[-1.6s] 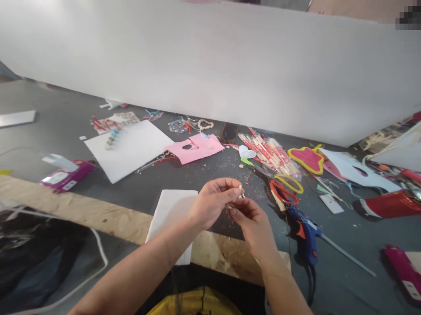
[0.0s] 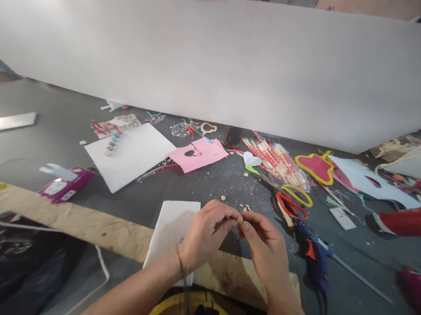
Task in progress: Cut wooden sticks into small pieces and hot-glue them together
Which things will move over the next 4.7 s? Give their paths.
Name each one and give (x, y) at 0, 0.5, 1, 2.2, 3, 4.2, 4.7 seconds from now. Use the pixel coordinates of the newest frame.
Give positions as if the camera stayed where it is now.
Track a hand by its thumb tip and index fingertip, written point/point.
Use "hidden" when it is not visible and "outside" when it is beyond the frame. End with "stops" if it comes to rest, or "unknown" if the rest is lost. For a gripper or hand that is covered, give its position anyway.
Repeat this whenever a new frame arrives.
small cluster of glued wooden pieces: (240, 220) (240, 222) (240, 224) (243, 223) (244, 225) (237, 223) (231, 220)
left hand: (235, 218)/(240, 222) (235, 218)/(240, 222) (235, 220)/(242, 223) (234, 223)/(241, 224) (236, 224)/(243, 222) (235, 223)/(238, 225) (231, 218)/(232, 219)
right hand: (241, 221)/(240, 217) (243, 224)/(243, 218) (243, 226)/(245, 220) (245, 229)/(248, 222) (247, 230)/(253, 220) (250, 230)/(247, 221) (255, 247)/(251, 237)

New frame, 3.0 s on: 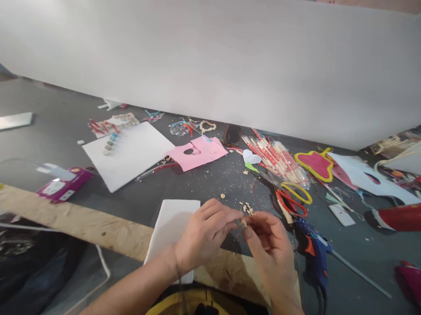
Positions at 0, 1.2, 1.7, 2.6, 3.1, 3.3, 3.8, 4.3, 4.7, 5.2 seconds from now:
small cluster of glued wooden pieces: (243, 222) (237, 221) (231, 217) (228, 218) (226, 219) (227, 220) (227, 222) (227, 222) (227, 222) hidden
left hand: (235, 222)/(243, 219) (234, 221)/(237, 223) (230, 216)/(231, 217) (224, 216)/(229, 213) (214, 203)/(225, 202) (205, 195)/(222, 193) (232, 209)/(236, 204) (216, 195)/(220, 194) (215, 200)/(220, 196) (225, 214)/(231, 209)
right hand: (246, 227)/(252, 218) (249, 227)/(246, 219) (255, 244)/(251, 234) (241, 227)/(235, 216) (228, 221)/(225, 218) (230, 223)/(227, 214) (237, 224)/(238, 211) (266, 218)/(270, 235) (269, 216)/(264, 209) (257, 213)/(254, 217)

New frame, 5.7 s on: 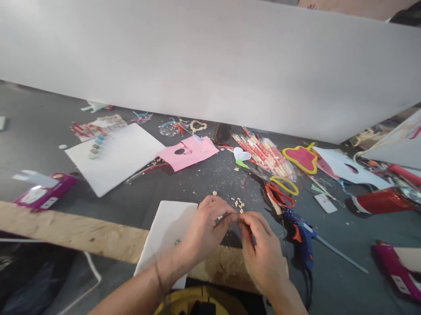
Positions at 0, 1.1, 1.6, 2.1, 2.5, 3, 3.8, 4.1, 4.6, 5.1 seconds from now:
blue hot glue gun: (303, 235) (292, 237) (263, 239) (263, 240) (263, 240) (263, 240) (299, 220) (289, 215) (292, 222) (292, 222)
small cluster of glued wooden pieces: (218, 216) (218, 216) (218, 216) (218, 216) (218, 216) (218, 216) (218, 216) (218, 216) (217, 216) (227, 226)
tiny cut wooden stick piece: (237, 217) (223, 211) (218, 210) (220, 213) (220, 212) (219, 212) (215, 211) (214, 212) (213, 211) hidden
left hand: (235, 213)/(238, 219) (222, 212)/(222, 210) (219, 212)/(217, 210) (218, 212)/(218, 211) (219, 214)/(218, 212) (219, 213)/(216, 212) (213, 212)/(212, 213) (211, 211)/(212, 213) (210, 212)/(212, 212) (221, 221)/(224, 226)
right hand: (245, 225)/(237, 219) (286, 245)/(276, 241) (262, 251)/(251, 261) (261, 254)/(251, 266) (261, 254)/(251, 267) (260, 257)/(250, 271) (299, 218)/(289, 230) (288, 219)/(291, 223) (223, 217)/(215, 215) (226, 230)/(224, 224)

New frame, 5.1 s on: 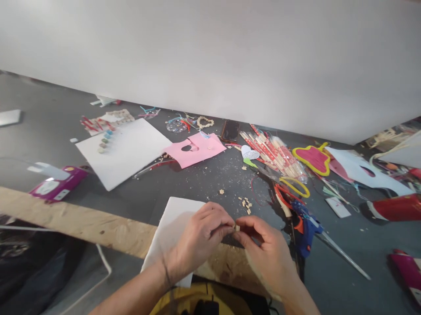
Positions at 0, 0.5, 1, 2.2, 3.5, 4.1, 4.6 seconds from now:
small cluster of glued wooden pieces: (237, 228) (242, 235) (243, 237) (242, 237) (242, 240) stops
left hand: (231, 223)/(233, 228) (235, 230)/(239, 236) (235, 232)/(244, 237) (236, 234)/(241, 234) (238, 239)/(234, 225) (243, 237)/(235, 222) (241, 233)/(234, 220)
right hand: (235, 231)/(233, 225) (243, 238)/(237, 230) (244, 239)/(242, 227) (245, 240)/(244, 226) (247, 243)/(239, 235) (245, 242)/(239, 234) (245, 245)/(240, 238)

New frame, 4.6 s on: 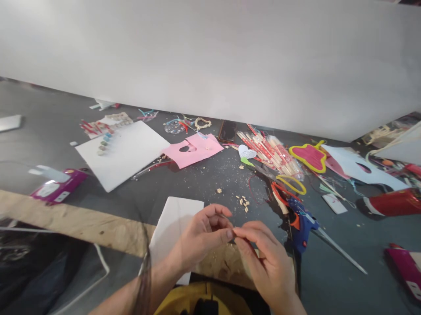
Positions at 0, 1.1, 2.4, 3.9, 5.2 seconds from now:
small cluster of glued wooden pieces: (234, 233) (219, 216) (211, 202) (217, 222) (232, 272)
left hand: (236, 229)/(230, 216) (216, 211)/(215, 203) (210, 199)/(209, 198) (221, 225)/(216, 219) (232, 277)/(224, 241)
right hand: (241, 240)/(235, 233) (241, 233)/(238, 220) (290, 270)/(290, 252) (286, 285)/(280, 266) (238, 274)/(230, 265)

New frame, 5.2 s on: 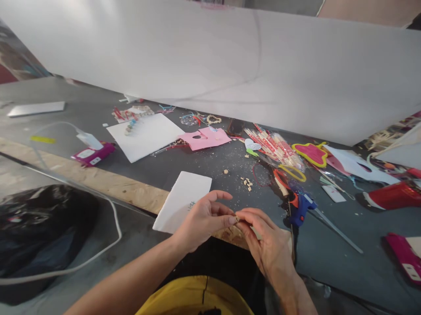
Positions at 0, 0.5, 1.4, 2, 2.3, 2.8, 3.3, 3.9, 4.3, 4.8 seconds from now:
blue hot glue gun: (301, 205) (301, 205) (301, 205) (301, 205) (303, 205) (329, 215) (286, 230) (282, 230) stops
small cluster of glued wooden pieces: (237, 218) (238, 204) (229, 198) stops
tiny cut wooden stick piece: hidden hidden hidden hidden (248, 176) (231, 188) (240, 198) stops
left hand: (238, 218)/(231, 199) (230, 205)/(229, 194) (244, 180)/(247, 183) (244, 180)/(245, 183) (245, 173)/(249, 177) (230, 189)/(230, 187) (239, 200)/(240, 196) stops
right hand: (242, 221)/(236, 215) (240, 207)/(235, 201) (263, 211)/(262, 201) (302, 215)/(300, 213) (294, 208)/(303, 219) (303, 213)/(303, 208) (285, 236)/(269, 246) (281, 239)/(267, 251) (281, 240)/(268, 253) (279, 242)/(268, 256)

